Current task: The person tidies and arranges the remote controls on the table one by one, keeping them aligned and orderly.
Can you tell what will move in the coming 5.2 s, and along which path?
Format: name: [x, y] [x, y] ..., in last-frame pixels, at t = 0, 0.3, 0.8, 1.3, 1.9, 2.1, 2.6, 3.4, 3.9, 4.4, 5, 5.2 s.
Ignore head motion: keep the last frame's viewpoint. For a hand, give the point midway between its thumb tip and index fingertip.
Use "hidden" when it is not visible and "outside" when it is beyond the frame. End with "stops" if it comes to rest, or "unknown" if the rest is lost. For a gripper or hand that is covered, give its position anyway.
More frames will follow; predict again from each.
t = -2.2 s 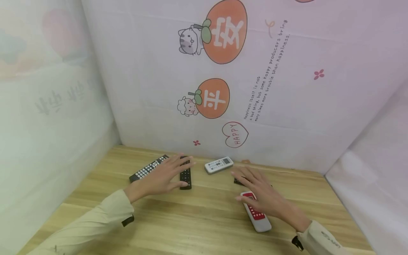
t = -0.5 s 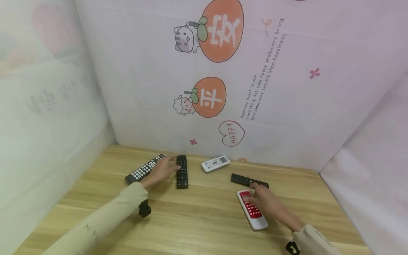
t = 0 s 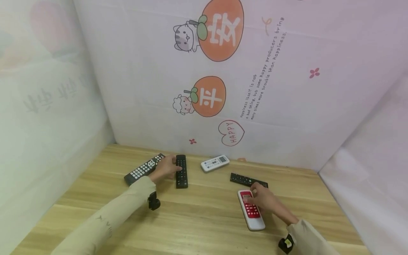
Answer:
red and white remote control: [251, 210] [248, 210] [246, 211] [243, 208] [241, 210] [238, 214] [234, 214] [228, 226] [226, 232] [224, 234] stops
right hand: [252, 195] [252, 196] [246, 198] [248, 192] [246, 195] [244, 197] [241, 197] [238, 209] [237, 215] [234, 217] stops

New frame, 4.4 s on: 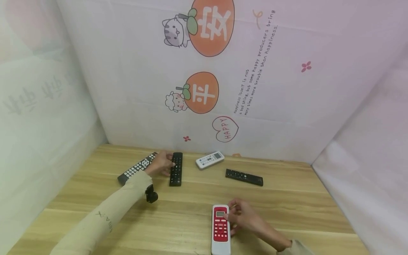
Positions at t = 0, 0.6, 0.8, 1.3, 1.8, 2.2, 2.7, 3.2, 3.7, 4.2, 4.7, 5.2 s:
long slim black remote control: [244, 177] [244, 177] [244, 177] [244, 177] [244, 177] [244, 177] [244, 177] [244, 177] [244, 179] [245, 182] [241, 186] [237, 188]
right hand: [230, 214] [229, 216] [229, 215] [232, 208] [246, 188] [249, 179] [248, 174] [243, 174] [244, 176] stops

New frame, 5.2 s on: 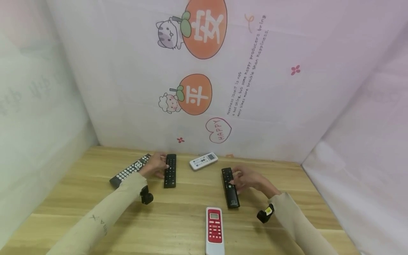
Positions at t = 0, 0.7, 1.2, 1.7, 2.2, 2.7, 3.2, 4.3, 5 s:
long slim black remote control: [230, 188] [231, 190] [233, 197] [235, 200] [236, 204] [235, 212] [233, 223] [233, 229] [232, 229]
right hand: [236, 179] [236, 180] [237, 186] [240, 188] [240, 189] [241, 196] [240, 205] [237, 212] [239, 200]

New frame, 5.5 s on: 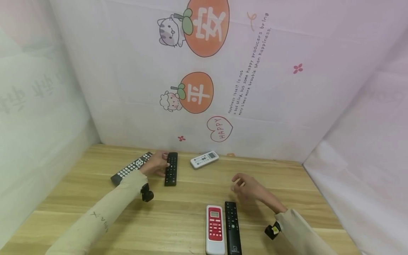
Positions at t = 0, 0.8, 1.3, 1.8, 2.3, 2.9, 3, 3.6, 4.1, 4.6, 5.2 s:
small white remote control: [205, 159] [205, 159] [205, 159] [204, 159] [208, 165] [210, 167] [210, 167] [211, 168] [208, 168] [211, 169] [215, 168]
right hand: [236, 185] [226, 167] [214, 162] [203, 164] [211, 165] [216, 162] [216, 163] [217, 166] [216, 164] [219, 164] [222, 162]

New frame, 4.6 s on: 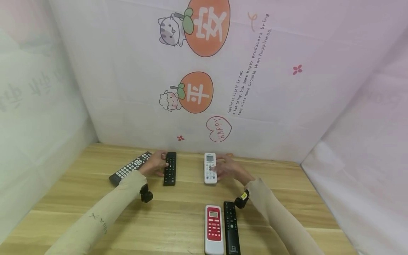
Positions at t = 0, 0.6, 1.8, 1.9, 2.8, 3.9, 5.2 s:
small white remote control: [210, 169] [214, 168] [225, 171] [226, 172] [239, 186] [248, 211] [250, 225]
right hand: [218, 164] [221, 162] [232, 163] [233, 163] [244, 178] [251, 201] [252, 207]

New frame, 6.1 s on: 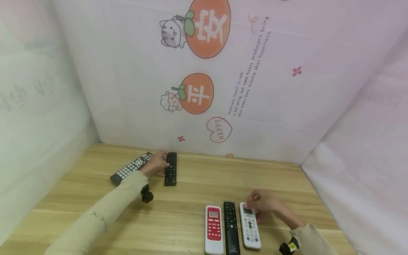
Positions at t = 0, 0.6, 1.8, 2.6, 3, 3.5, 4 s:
shorter black remote control: [171, 169] [171, 169] [171, 169] [170, 169] [169, 174] [167, 175] [161, 177]
left hand: [172, 159] [171, 159] [169, 156] [177, 168] [177, 172] [176, 174] [170, 172]

